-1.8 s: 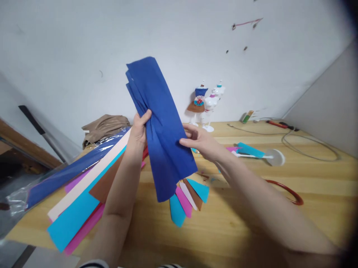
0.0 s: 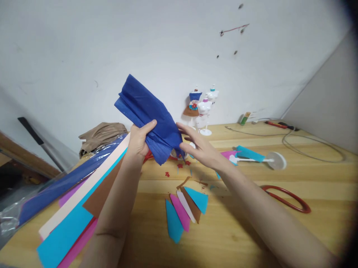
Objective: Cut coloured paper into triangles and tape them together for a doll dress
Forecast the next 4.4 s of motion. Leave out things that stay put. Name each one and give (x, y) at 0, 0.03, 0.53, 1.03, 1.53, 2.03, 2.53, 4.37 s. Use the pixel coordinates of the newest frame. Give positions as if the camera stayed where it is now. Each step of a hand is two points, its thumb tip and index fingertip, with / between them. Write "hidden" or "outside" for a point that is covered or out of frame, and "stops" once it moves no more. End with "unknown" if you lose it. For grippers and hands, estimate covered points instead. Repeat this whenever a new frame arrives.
large dark blue crepe paper sheet: (152, 121) (152, 121) (167, 124) (174, 117) (162, 128) (153, 134) (152, 133) (157, 137)
scissors with yellow and red handles: (275, 195) (275, 195) (275, 195) (275, 195) (275, 195) (275, 195) (275, 195) (263, 201)
right hand: (175, 145)/(172, 125) (176, 143)/(173, 124) (182, 140)/(192, 139) (202, 123)/(203, 129) (177, 143)/(174, 143) (189, 128)/(173, 136) (181, 139)/(180, 138) (255, 188)/(251, 187)

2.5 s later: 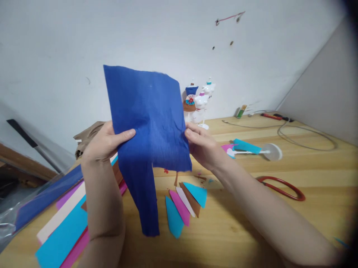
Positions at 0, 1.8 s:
scissors with yellow and red handles: (270, 185) (261, 191)
left hand: (138, 130)/(137, 123) (149, 131)/(149, 126)
right hand: (178, 134)/(177, 134) (253, 180)/(249, 179)

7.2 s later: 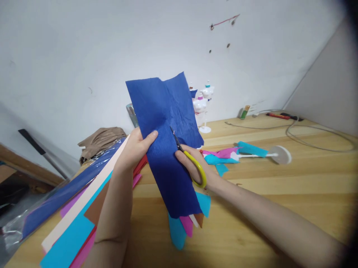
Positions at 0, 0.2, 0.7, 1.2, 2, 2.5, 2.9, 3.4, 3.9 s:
large dark blue crepe paper sheet: (165, 134) (162, 135) (161, 141) (136, 123) (149, 135) (141, 135) (150, 142) (149, 146) (152, 139)
scissors with yellow and red handles: (186, 156) (186, 156) (189, 155) (193, 153) (199, 149) (191, 149) (192, 153) (190, 149) (192, 148)
left hand: (161, 130)/(161, 124) (160, 130)/(160, 124) (165, 134)/(162, 130) (137, 128)/(135, 123) (140, 135)/(142, 128) (138, 140)/(142, 132) (142, 143)/(144, 139) (142, 145)/(142, 141) (145, 145)/(144, 142)

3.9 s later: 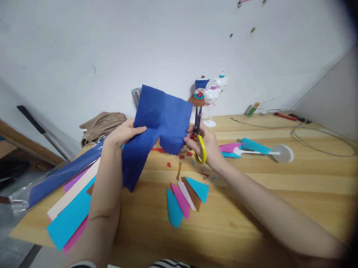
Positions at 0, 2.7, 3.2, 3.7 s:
scissors with yellow and red handles: (199, 138) (198, 147) stops
left hand: (151, 131)/(149, 128) (145, 128)/(142, 125) stops
right hand: (181, 138)/(189, 133) (180, 148)/(182, 146) (179, 149)/(184, 149) (179, 151)/(188, 151)

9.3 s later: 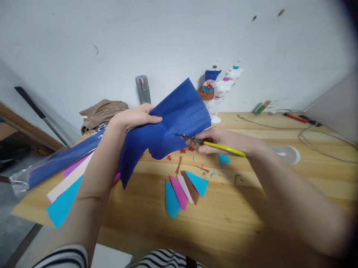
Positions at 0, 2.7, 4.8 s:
large dark blue crepe paper sheet: (165, 125) (159, 133) (124, 150)
scissors with yellow and red handles: (207, 144) (201, 147) (241, 182)
left hand: (164, 126)/(160, 125) (169, 129)/(173, 124) (187, 127)/(186, 126)
right hand: (193, 152)/(198, 153) (190, 159)/(206, 153) (231, 179)/(231, 174)

